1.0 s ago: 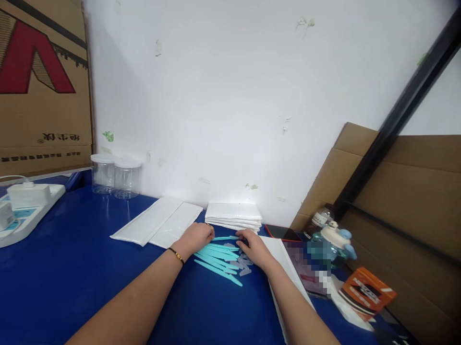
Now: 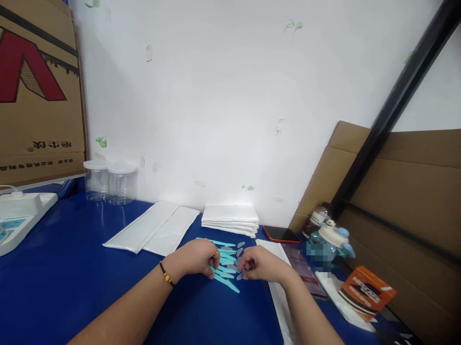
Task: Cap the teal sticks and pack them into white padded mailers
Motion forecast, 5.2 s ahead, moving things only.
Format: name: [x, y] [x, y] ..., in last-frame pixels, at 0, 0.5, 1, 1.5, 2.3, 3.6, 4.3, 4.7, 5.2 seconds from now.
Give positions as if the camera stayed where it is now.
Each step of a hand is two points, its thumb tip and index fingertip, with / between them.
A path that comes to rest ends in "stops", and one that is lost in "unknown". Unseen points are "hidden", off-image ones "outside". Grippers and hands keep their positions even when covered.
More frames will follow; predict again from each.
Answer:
left hand: [212, 279]/[216, 270] [214, 273]/[219, 259] [209, 264]/[211, 266] [197, 304]/[199, 310] [207, 282]/[208, 278] [201, 275]/[202, 277] [204, 261]/[203, 263] [203, 259]/[200, 266] [201, 260]/[199, 268]
right hand: [246, 279]/[241, 274] [251, 259]/[244, 257] [237, 249]/[241, 249] [241, 312]/[237, 309] [246, 273]/[240, 273] [242, 286]/[240, 287] [243, 266]/[240, 269] [244, 270]/[240, 276] [245, 273]/[241, 278]

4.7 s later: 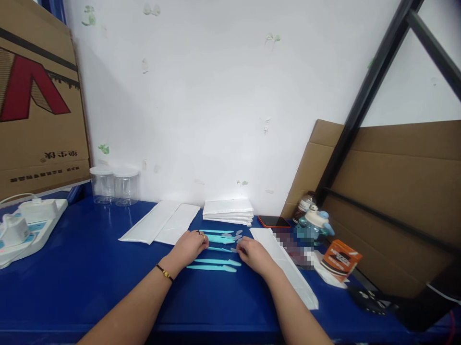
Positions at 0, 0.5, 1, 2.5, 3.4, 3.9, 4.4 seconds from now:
left hand: [207, 244]/[206, 250] [206, 245]/[205, 252] [208, 249]/[207, 255] [215, 238]/[208, 245] [218, 242]/[207, 252] [217, 245]/[207, 251] [215, 246]/[212, 246]
right hand: [242, 251]/[239, 255] [244, 252]/[240, 257] [237, 253]/[233, 258] [241, 238]/[241, 237] [242, 234]/[239, 235] [233, 241]/[228, 241] [247, 242]/[240, 240]

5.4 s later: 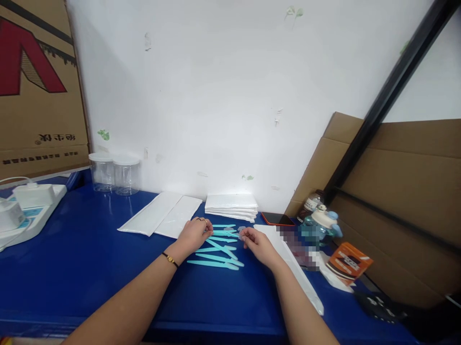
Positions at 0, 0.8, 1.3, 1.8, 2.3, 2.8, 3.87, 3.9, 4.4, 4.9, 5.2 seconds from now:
left hand: [212, 232]/[211, 233] [212, 241]/[212, 243] [212, 239]/[210, 243] [215, 235]/[212, 240] [216, 238]/[216, 242] [210, 235]/[210, 235] [209, 231]/[208, 235] [209, 231]/[208, 234] [209, 231]/[208, 235] [212, 234]/[211, 238] [208, 235]/[209, 234]
right hand: [242, 237]/[240, 237] [252, 237]/[251, 239] [247, 239]/[244, 239] [244, 240]/[240, 241] [248, 236]/[238, 231] [245, 240]/[245, 242] [248, 238]/[243, 238] [248, 238]/[244, 238] [246, 239]/[241, 238] [248, 237]/[241, 233] [248, 233]/[241, 229]

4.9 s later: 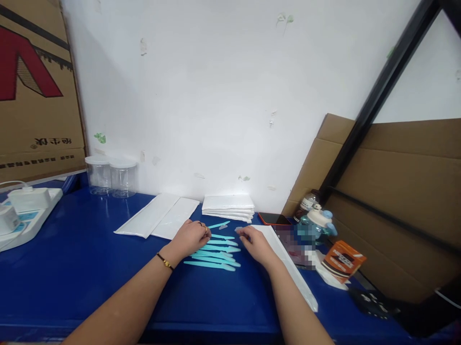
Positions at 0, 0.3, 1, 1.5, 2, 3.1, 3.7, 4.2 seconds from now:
left hand: [208, 235]/[208, 239] [205, 236]/[206, 235] [204, 232]/[201, 237] [203, 232]/[201, 236] [203, 232]/[201, 236] [205, 225]/[201, 230] [204, 225]/[201, 231] [218, 258]/[223, 226]
right hand: [244, 237]/[237, 234] [245, 233]/[238, 230] [241, 237]/[234, 239] [241, 237]/[235, 239] [241, 237]/[236, 239] [239, 231]/[232, 231] [237, 232]/[230, 231] [239, 224]/[232, 221]

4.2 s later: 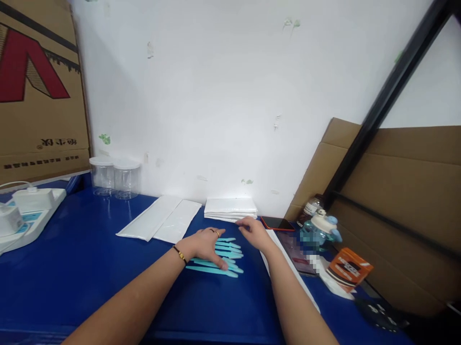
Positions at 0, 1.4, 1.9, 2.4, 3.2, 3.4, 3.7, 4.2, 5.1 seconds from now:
bunch of teal sticks: [220, 257] [229, 256] [231, 233] [248, 256] [314, 305] [349, 308] [386, 326] outside [310, 216]
white padded mailer: [290, 269] [290, 269] [290, 269] [290, 269] [276, 261] [290, 285] [293, 297] [258, 246] [260, 258]
left hand: [221, 264]/[225, 230] [222, 261]/[223, 256] [238, 245]/[238, 229] unknown
right hand: [242, 228]/[235, 225] [240, 239]/[239, 232] [232, 225]/[223, 213] [230, 262]/[230, 248] [316, 312]/[310, 306] [322, 314]/[323, 310] [347, 328]/[341, 315] [442, 243]/[405, 258] [290, 208]/[275, 211]

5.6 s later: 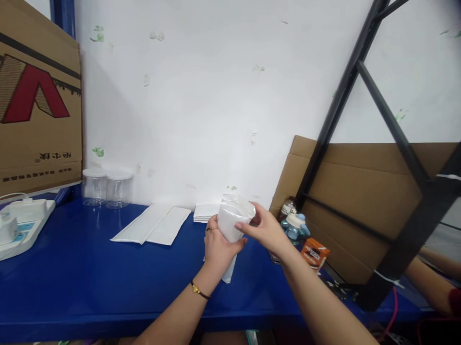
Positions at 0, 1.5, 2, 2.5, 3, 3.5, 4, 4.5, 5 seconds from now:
white padded mailer: [232, 230] [240, 230] [227, 242] [222, 192] [246, 192] stops
white padded mailer: [169, 225] [169, 225] [169, 225] [169, 225] [174, 222] [181, 250] [211, 210] [223, 209] [193, 215]
left hand: [244, 240]/[221, 218] [205, 243]/[216, 236] [195, 262]/[215, 253] [202, 214]/[214, 204] [179, 229]/[178, 223] [184, 239]/[193, 238] [203, 198]/[209, 192] [235, 199]/[231, 193] [191, 204]/[187, 198]
right hand: [242, 219]/[244, 203] [265, 229]/[263, 230] [251, 256]/[250, 264] [240, 205]/[234, 204] [255, 211]/[250, 202] [211, 234]/[212, 220] [229, 222]/[227, 220] [231, 225]/[226, 225] [236, 221]/[235, 230]

